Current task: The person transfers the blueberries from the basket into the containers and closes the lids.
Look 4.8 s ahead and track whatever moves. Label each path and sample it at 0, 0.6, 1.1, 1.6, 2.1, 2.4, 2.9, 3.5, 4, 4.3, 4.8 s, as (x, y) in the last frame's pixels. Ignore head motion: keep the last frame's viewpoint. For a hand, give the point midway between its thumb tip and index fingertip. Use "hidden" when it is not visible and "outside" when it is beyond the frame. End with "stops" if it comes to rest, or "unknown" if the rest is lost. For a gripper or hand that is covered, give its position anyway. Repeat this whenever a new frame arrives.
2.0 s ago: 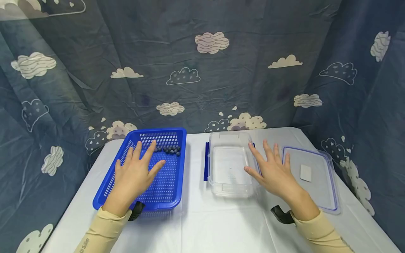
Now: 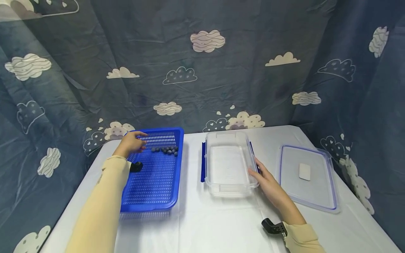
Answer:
dark round blueberry: (154, 149) (154, 149) (154, 149) (154, 151) (153, 151) (153, 148) (159, 139) (181, 133) (211, 144) (220, 147) hidden
left hand: (153, 139) (154, 147) (158, 150) (160, 151) (160, 152) (160, 148) (167, 137) (189, 132) (218, 145) (226, 148) (228, 151)

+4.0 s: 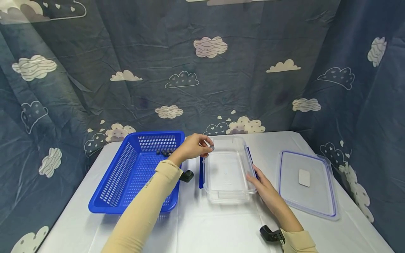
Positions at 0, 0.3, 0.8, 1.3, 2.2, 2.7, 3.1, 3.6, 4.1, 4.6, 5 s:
dark round blueberry: (212, 148) (220, 151) hidden hidden (209, 166) stops
left hand: (218, 149) (226, 151) (228, 155) (230, 151) (221, 140) (212, 135) (204, 133) (192, 131) (181, 134) (173, 140) (169, 145)

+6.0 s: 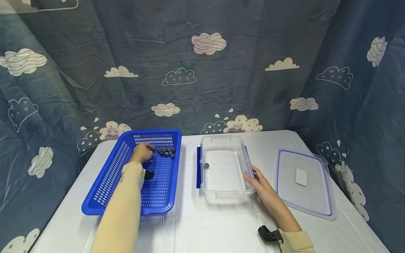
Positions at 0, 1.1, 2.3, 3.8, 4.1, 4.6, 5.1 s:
dark round blueberry: (154, 151) (154, 151) (164, 141) (212, 136) (216, 142) (221, 148) (221, 150)
left hand: (160, 152) (160, 152) (171, 141) (219, 138) (223, 143) (226, 148) (226, 143)

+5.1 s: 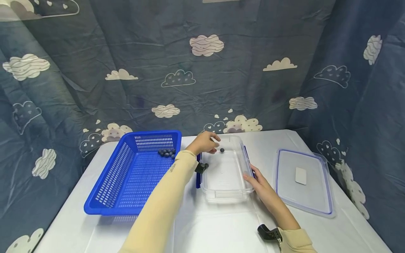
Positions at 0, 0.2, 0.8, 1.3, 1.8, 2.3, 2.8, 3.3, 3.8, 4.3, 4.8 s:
dark round blueberry: (161, 153) (161, 153) (161, 153) (161, 153) (161, 153) (161, 153) (161, 153) (159, 152) (159, 151) (160, 145) (164, 140)
left hand: (226, 143) (221, 138) (189, 131) (174, 136) (170, 142) (171, 148) (166, 150) (165, 153) (166, 152) (167, 147) (170, 142)

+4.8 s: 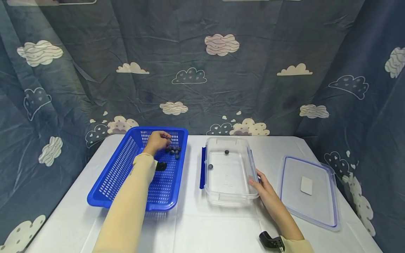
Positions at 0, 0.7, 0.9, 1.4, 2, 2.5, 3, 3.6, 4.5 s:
dark round blueberry: (170, 138) (183, 131) (188, 131) (202, 133) (213, 140) (215, 142) (218, 152) stops
left hand: (177, 140) (189, 132) (195, 131) (210, 133) (220, 141) (221, 142) (220, 140) (209, 136) (189, 135)

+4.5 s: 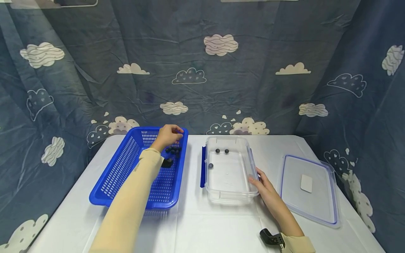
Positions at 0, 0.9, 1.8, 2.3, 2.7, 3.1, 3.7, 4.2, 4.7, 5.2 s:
dark round blueberry: (168, 150) (168, 150) (169, 150) (169, 150) (169, 149) (169, 148) (170, 144) (174, 139) (185, 134) (198, 133)
left hand: (189, 134) (175, 147) (173, 151) (174, 152) (174, 152) (173, 150) (175, 146) (180, 141) (191, 135) (204, 134)

